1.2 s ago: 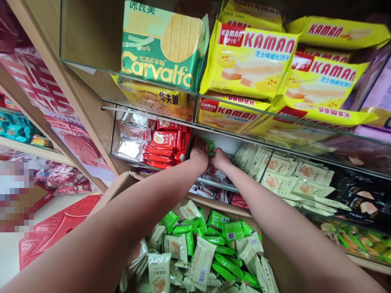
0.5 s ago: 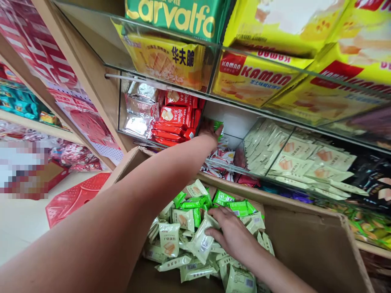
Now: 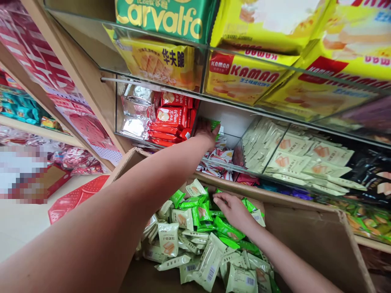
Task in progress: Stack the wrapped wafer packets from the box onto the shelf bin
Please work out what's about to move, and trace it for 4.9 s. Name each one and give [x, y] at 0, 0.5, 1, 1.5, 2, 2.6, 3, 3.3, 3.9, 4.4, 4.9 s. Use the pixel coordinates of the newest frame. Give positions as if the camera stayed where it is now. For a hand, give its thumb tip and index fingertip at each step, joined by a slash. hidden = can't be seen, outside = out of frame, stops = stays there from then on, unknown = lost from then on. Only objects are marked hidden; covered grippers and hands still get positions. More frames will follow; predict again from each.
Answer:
green wafer packet: hidden [211, 201] [248, 178] [242, 182] [259, 176] [258, 177] [256, 178] [256, 179] [254, 180] stops
left hand: [206, 148]/[218, 126] [209, 146]/[217, 124] [215, 136]/[220, 131] [217, 141]/[217, 137] [216, 141]/[217, 137] [216, 143]/[217, 137] stops
right hand: [215, 199]/[212, 202] [218, 207]/[213, 198] [251, 168]/[242, 161] [251, 187]/[241, 167] [261, 184]/[256, 170] [255, 185]/[258, 174] [254, 187]/[257, 176] [252, 186]/[255, 174] [252, 187]/[253, 175] [251, 190]/[252, 176] [251, 191]/[253, 176]

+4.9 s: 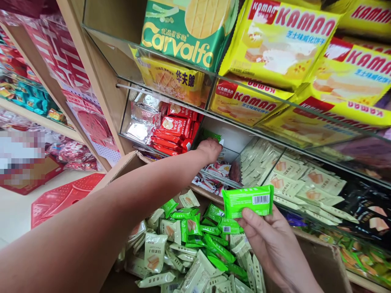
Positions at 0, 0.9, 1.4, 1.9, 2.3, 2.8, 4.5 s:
green wafer packet: [247, 202] [222, 150] [212, 161] [209, 161] [210, 153] hidden hidden
green wafer packet with wafer picture: [192, 226] [192, 226] [192, 226] [192, 226] [192, 226] [192, 226] [216, 154]
right hand: [245, 210]/[248, 194] [225, 147]/[226, 146] [212, 166]/[214, 158] [215, 160]/[216, 164] [211, 153]/[213, 158] [222, 158]/[222, 156] [213, 156]/[219, 155]

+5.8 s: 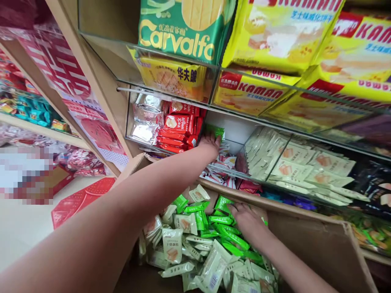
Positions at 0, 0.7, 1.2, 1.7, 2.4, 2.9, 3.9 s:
green wafer packet: hidden [232, 226] [252, 213] [216, 224] [220, 213] [217, 215] [219, 220]
left hand: [209, 159]/[219, 137] [211, 158]/[220, 134] [233, 158]/[239, 142] [228, 231]/[216, 206] [209, 195]/[203, 210] [204, 195]/[200, 209] [208, 205]/[204, 216]
right hand: [241, 218]/[227, 209] [235, 236]/[226, 209] [277, 232]/[259, 194] [231, 205]/[229, 218] [240, 206]/[236, 217] [236, 207]/[230, 214] [235, 205]/[223, 206]

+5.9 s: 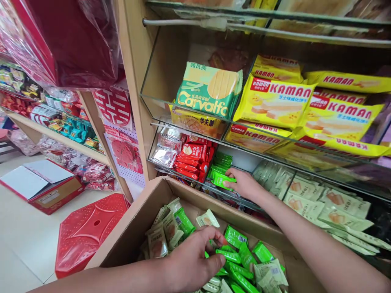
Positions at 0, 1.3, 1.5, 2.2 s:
green wafer packet: [183, 221] hidden hidden [244, 260]
left hand: [223, 258]/[224, 247] [191, 227]/[195, 217] [190, 226]/[190, 225] [237, 255]/[226, 266]
right hand: [227, 181]/[227, 175] [228, 265]/[239, 276] [227, 263]/[237, 273] [261, 235]/[255, 254]

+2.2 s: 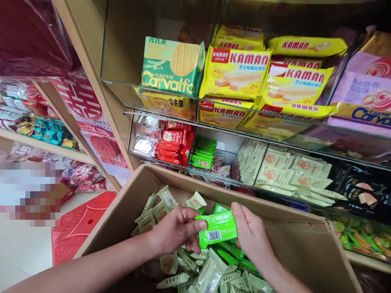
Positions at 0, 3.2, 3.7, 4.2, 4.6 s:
green wafer packet: [218, 228] [202, 166] [196, 162] [197, 163] [201, 164]
right hand: [234, 205]/[231, 223] [205, 172]/[206, 156] [202, 163]/[202, 163] [201, 164]/[201, 160] [203, 167]/[204, 161]

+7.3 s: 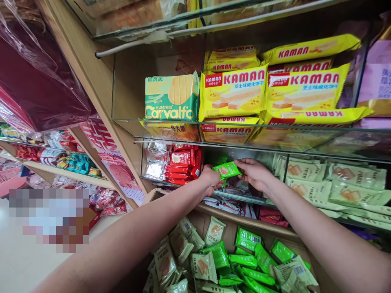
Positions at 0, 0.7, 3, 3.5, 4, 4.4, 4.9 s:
green wafer packet: hidden hidden hidden [236, 274] [236, 249] [236, 229] [232, 231]
left hand: [223, 170]/[218, 168] [222, 172]/[217, 169] [218, 193]/[224, 168] [235, 193]/[231, 170] [233, 188]/[237, 172] [235, 227]/[235, 232] [222, 224]/[228, 225]
right hand: [234, 163]/[237, 164] [234, 161]/[234, 161] [224, 189]/[227, 168] [242, 246]/[239, 253] unknown

